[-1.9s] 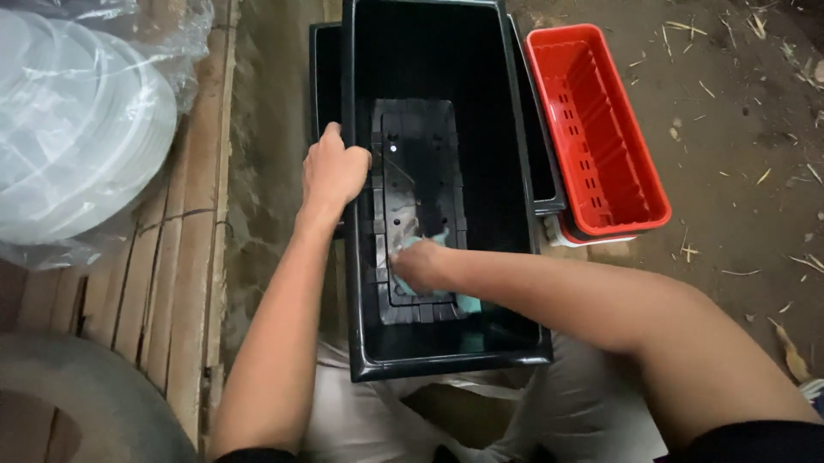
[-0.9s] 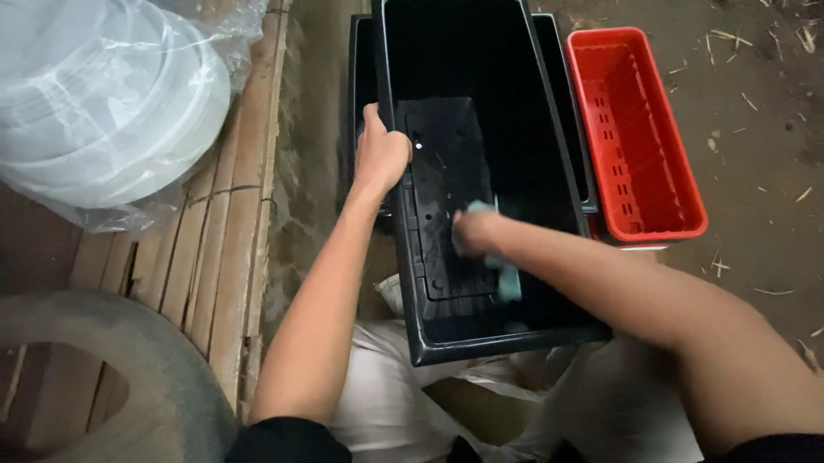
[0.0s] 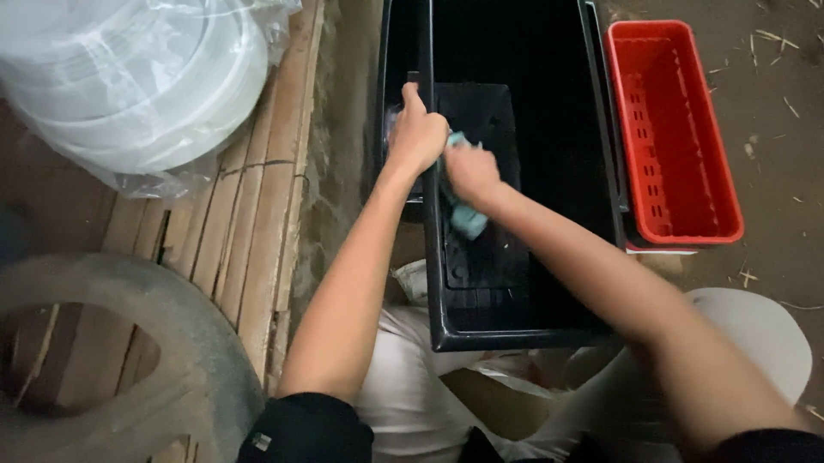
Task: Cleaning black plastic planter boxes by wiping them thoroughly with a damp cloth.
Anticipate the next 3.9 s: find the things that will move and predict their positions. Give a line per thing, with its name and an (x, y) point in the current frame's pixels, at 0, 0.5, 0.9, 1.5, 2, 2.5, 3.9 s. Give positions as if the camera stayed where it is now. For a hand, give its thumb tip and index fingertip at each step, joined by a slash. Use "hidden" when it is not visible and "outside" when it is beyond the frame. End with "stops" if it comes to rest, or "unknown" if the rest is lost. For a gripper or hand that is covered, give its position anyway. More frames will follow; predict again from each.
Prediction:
light teal cloth: (463, 193) (478, 255) (463, 256) (499, 286) (470, 252) (513, 247) (503, 284)
left hand: (436, 129)/(415, 84) (433, 138)/(414, 90) (438, 140)/(418, 83) (443, 140)/(426, 87) (440, 141)/(426, 92) (432, 141)/(419, 96) (427, 145)/(411, 96)
right hand: (456, 158)/(455, 160) (459, 246)/(440, 218) (446, 271)/(435, 240) (471, 279)/(475, 273) (460, 230)/(450, 221) (483, 248)/(482, 242) (477, 266)/(478, 262)

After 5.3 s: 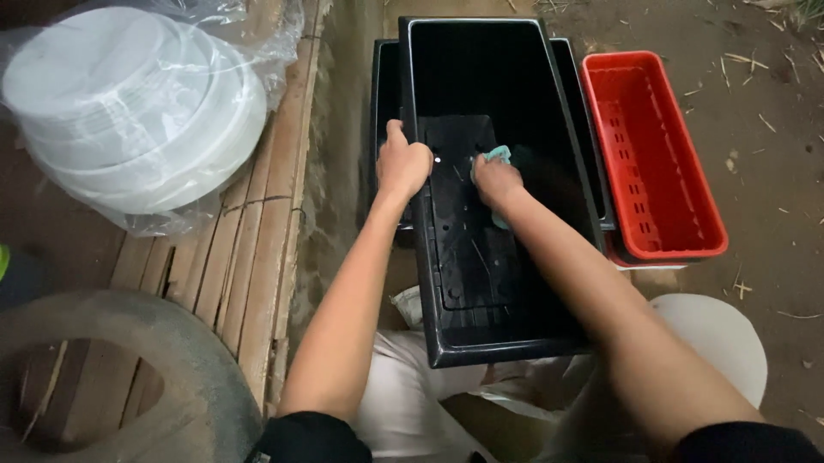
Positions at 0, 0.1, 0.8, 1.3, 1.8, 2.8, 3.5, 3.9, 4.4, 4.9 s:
black plastic planter box: (496, 183) (495, 184) (512, 188) (511, 199) (509, 200) (516, 204) (503, 194) (492, 192) (488, 187) (473, 175)
light teal cloth: (494, 167) (496, 171) (467, 140) (461, 133) (517, 153) (490, 185) (472, 263) (490, 282) (470, 286) (485, 274)
left hand: (419, 169)/(401, 127) (420, 167)/(402, 128) (433, 172)/(414, 129) (435, 176)/(429, 136) (429, 177)/(426, 142) (429, 174)/(428, 144) (423, 175)/(420, 137) (417, 177)/(417, 139) (414, 175)/(412, 135) (400, 171)/(393, 132)
right hand: (486, 176)/(488, 166) (484, 187)/(487, 178) (462, 149)/(467, 119) (455, 139)/(456, 115) (478, 152)/(479, 137) (460, 208)/(448, 194) (458, 258)/(445, 253) (474, 276)/(478, 265) (463, 290)/(453, 277) (462, 280)/(460, 277)

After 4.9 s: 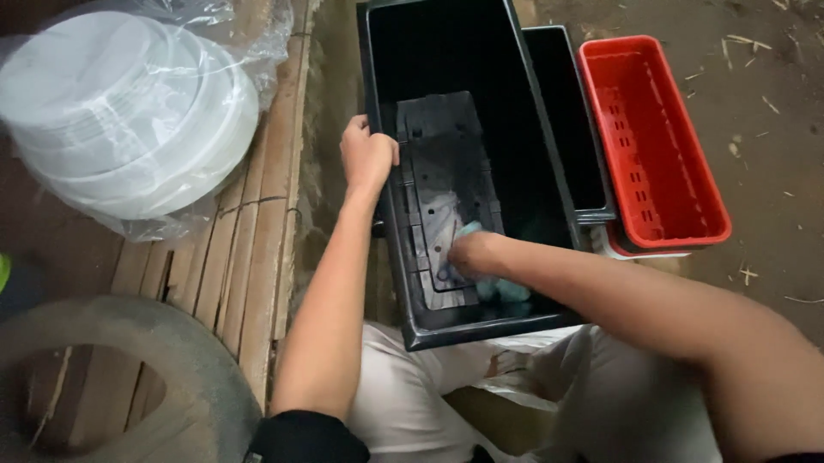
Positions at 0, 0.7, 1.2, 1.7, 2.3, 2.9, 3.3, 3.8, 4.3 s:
black plastic planter box: (466, 165) (472, 162) (473, 171) (504, 193) (503, 191) (485, 168) (476, 172) (464, 167) (479, 146)
light teal cloth: (483, 264) (486, 156) (509, 83) (453, 50) (439, 134) (438, 278) (427, 290) (450, 289) (475, 241)
left hand: (392, 163)/(383, 123) (394, 161)/(385, 118) (395, 160)/(389, 121) (423, 158)/(419, 129) (411, 116)/(414, 134) (399, 107)/(397, 130) (401, 111)/(384, 129) (378, 116)/(370, 143) (391, 113)/(356, 105)
right hand: (460, 271)/(458, 268) (471, 184)/(472, 180) (499, 111)/(505, 111) (439, 72)/(450, 41) (438, 87)/(429, 95) (431, 235)/(414, 255) (410, 292)/(417, 259) (422, 290)/(429, 266) (487, 302)/(485, 239)

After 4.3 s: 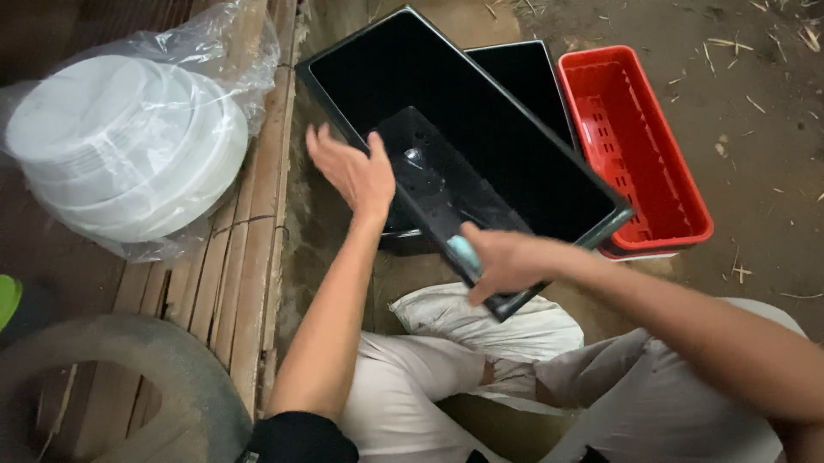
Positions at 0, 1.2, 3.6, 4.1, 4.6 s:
black plastic planter box: (461, 161) (545, 120) (504, 155) (509, 149) (515, 148)
light teal cloth: (463, 252) (690, 32) (520, 119) (480, 160) (463, 201)
left hand: (378, 135)/(345, 130) (505, 137)/(456, 163) unknown
right hand: (478, 311)/(474, 250) (625, 98)/(677, 38) (481, 163)/(481, 117) (459, 208)/(454, 169) (465, 247)/(447, 207)

